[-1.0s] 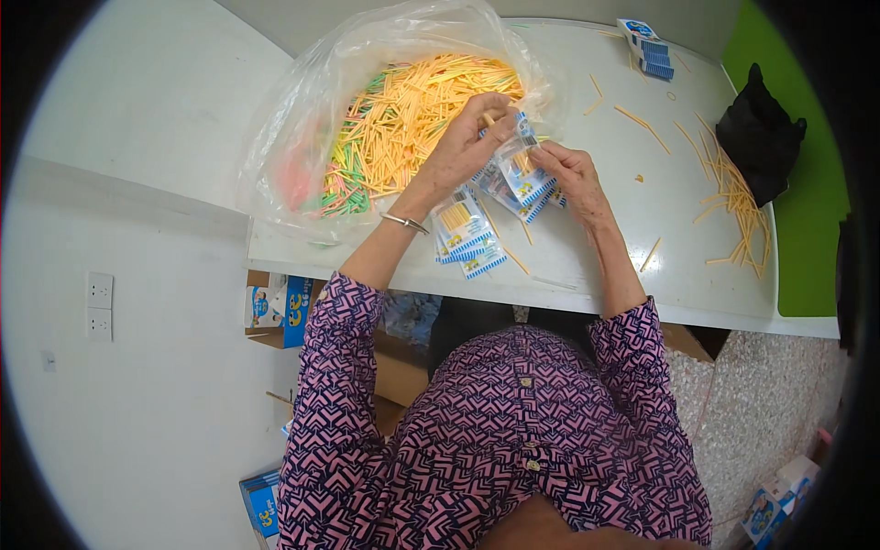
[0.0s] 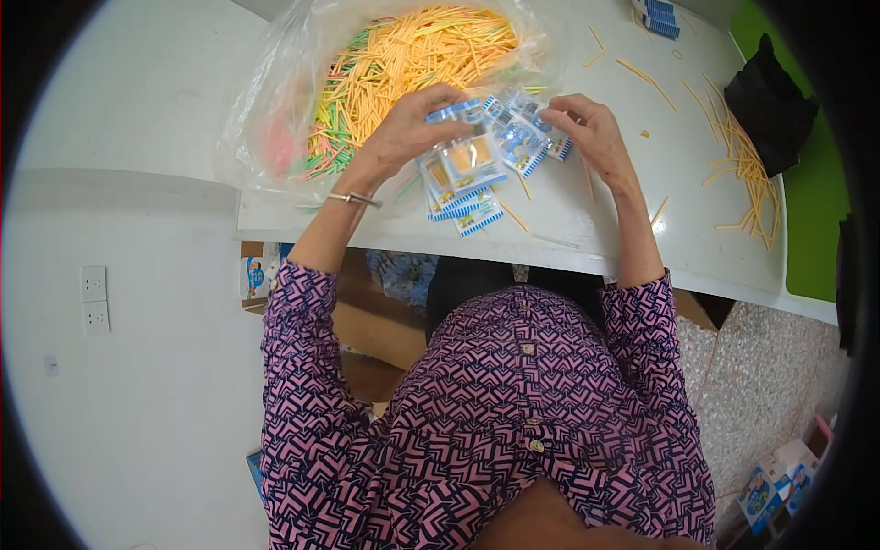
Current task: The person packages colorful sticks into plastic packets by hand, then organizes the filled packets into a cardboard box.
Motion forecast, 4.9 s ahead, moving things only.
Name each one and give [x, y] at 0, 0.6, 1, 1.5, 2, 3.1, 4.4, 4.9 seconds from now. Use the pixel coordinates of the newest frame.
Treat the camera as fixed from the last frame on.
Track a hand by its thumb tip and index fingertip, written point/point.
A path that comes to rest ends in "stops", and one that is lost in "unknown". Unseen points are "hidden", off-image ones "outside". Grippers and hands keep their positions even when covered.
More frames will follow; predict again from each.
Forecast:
blue and clear plastic packet: [539, 125] [570, 98] [619, 119] [596, 144] [563, 163] [449, 179] stops
blue and clear plastic packet: [516, 142] [516, 142] [516, 142] [516, 142] [516, 142] [516, 142] [502, 134] [525, 120]
small bunch of yellow sticks: [516, 214] [516, 214] [525, 189] [537, 154] [550, 113] hidden hidden hidden
left hand: [473, 129]/[475, 111] [512, 150]/[510, 124] [517, 225]/[533, 213] [532, 153]/[546, 136] [545, 117]/[547, 93] [586, 195]/[593, 188] [531, 225]/[536, 219] [493, 102]/[481, 77]
right hand: [542, 119]/[543, 115] [575, 110]/[565, 107] [623, 128]/[613, 122] [597, 153]/[588, 151] [566, 165]/[555, 167] [660, 226]/[654, 209] [510, 148]/[520, 128] [546, 107]/[545, 88]

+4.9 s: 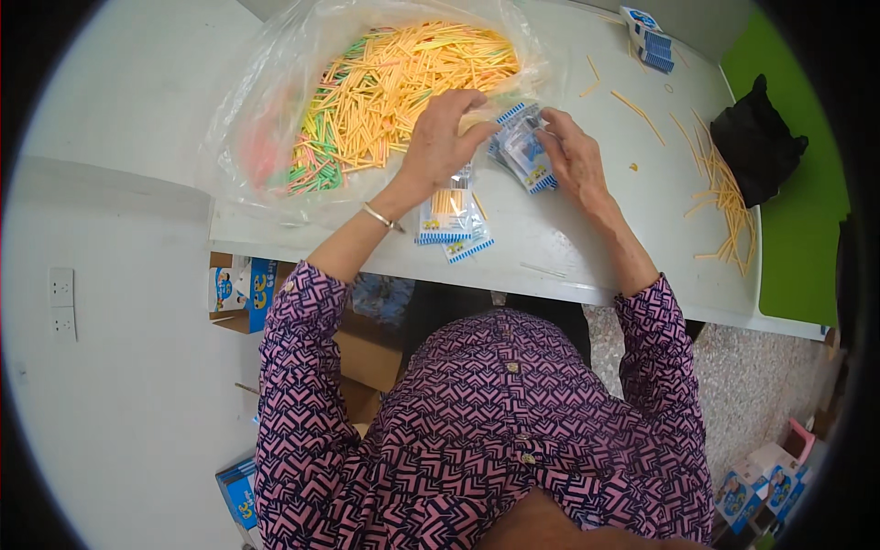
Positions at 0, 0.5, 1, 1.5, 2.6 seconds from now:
blue and clear plastic packet: [525, 148] [535, 153] [526, 168] [534, 155] [490, 70]
left hand: [493, 126]/[482, 99] [522, 126]/[516, 113] [515, 130]/[507, 125] [430, 108]/[425, 93] [463, 62]/[465, 65]
right hand: [541, 134]/[543, 115] [545, 140]/[547, 118] [534, 149]/[531, 158] [544, 144]/[543, 159] [493, 71]/[476, 64]

